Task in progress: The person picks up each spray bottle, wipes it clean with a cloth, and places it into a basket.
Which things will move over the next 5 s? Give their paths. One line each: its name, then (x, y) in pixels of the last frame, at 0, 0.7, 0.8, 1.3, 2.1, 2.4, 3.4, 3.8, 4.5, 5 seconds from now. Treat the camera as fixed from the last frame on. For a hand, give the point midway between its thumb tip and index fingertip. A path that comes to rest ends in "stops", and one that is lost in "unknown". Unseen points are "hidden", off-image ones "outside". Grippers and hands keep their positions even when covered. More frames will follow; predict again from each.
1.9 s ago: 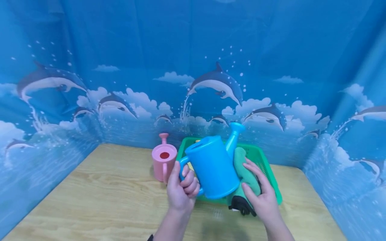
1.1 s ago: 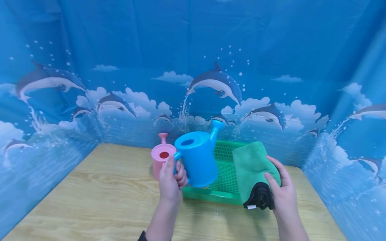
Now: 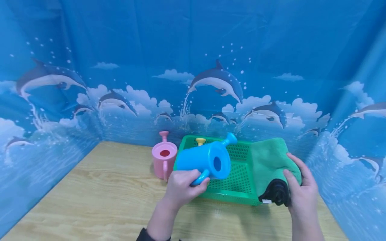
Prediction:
blue watering can: (204, 161) (212, 171) (212, 175) (213, 180) (219, 189) (221, 192) (214, 186) (222, 192) (220, 191) (216, 185)
green cloth with black trim: (273, 169) (277, 169) (272, 169) (233, 170) (231, 174) (222, 170) (228, 172) (222, 171) (224, 168) (240, 172)
left hand: (201, 183) (208, 195) (208, 196) (214, 200) (219, 204) (219, 202) (214, 200) (218, 207) (214, 206) (212, 205)
right hand: (287, 160) (289, 160) (284, 162) (234, 174) (230, 188) (218, 184) (225, 186) (218, 178) (217, 171) (235, 172)

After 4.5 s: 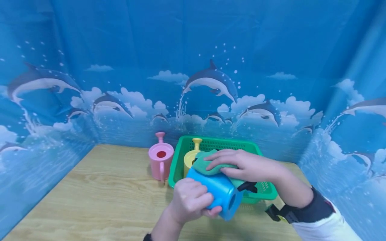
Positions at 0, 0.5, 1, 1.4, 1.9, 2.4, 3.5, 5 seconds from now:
blue watering can: (216, 191) (211, 185) (216, 190) (216, 190) (211, 187) (213, 189) (209, 190) (206, 191)
green cloth with black trim: (220, 167) (235, 171) (224, 166) (224, 165) (242, 172) (225, 166) (243, 175) (237, 173)
left hand: (210, 206) (207, 205) (212, 211) (208, 208) (204, 206) (208, 210) (201, 207) (195, 204)
right hand: (213, 171) (230, 172) (213, 161) (214, 161) (230, 164) (215, 160) (230, 166) (222, 163)

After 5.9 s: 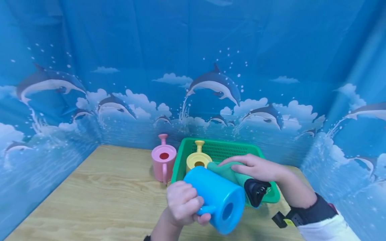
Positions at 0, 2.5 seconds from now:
blue watering can: (215, 197) (215, 168)
green cloth with black trim: (238, 176) (293, 183)
left hand: (202, 212) (192, 160)
right hand: (224, 166) (283, 159)

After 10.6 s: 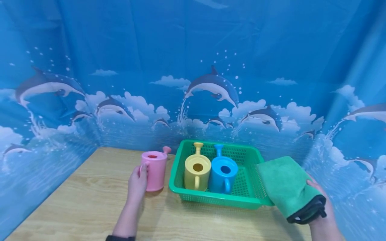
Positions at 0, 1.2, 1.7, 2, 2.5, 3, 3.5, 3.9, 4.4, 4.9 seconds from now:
pink watering can: (154, 171) (161, 163) (185, 173) (198, 177) (214, 179) (210, 177) (207, 175) (206, 175) (199, 167) (199, 169)
green cloth with black trim: (289, 188) hidden hidden hidden (253, 176) (229, 178) (227, 176) (224, 177) (218, 189) (217, 173)
left hand: (144, 166) (145, 159) (162, 166) (177, 167) (194, 167) (194, 170) (198, 173) (197, 173) (182, 165) (190, 171)

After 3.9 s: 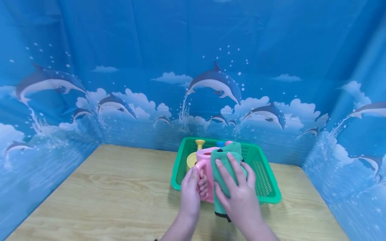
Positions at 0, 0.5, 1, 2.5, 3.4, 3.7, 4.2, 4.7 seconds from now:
pink watering can: (208, 173) (201, 166) (202, 167) (200, 167) (204, 170) (203, 168) (201, 166) (208, 167)
green cloth with black trim: (227, 175) (220, 187) (220, 171) (218, 176) (225, 176) (225, 175) (225, 189) (234, 180)
left hand: (199, 171) (184, 163) (192, 169) (190, 171) (186, 170) (182, 170) (175, 167) (182, 172)
right hand: (215, 172) (210, 192) (207, 178) (207, 184) (218, 174) (219, 173) (217, 193) (230, 174)

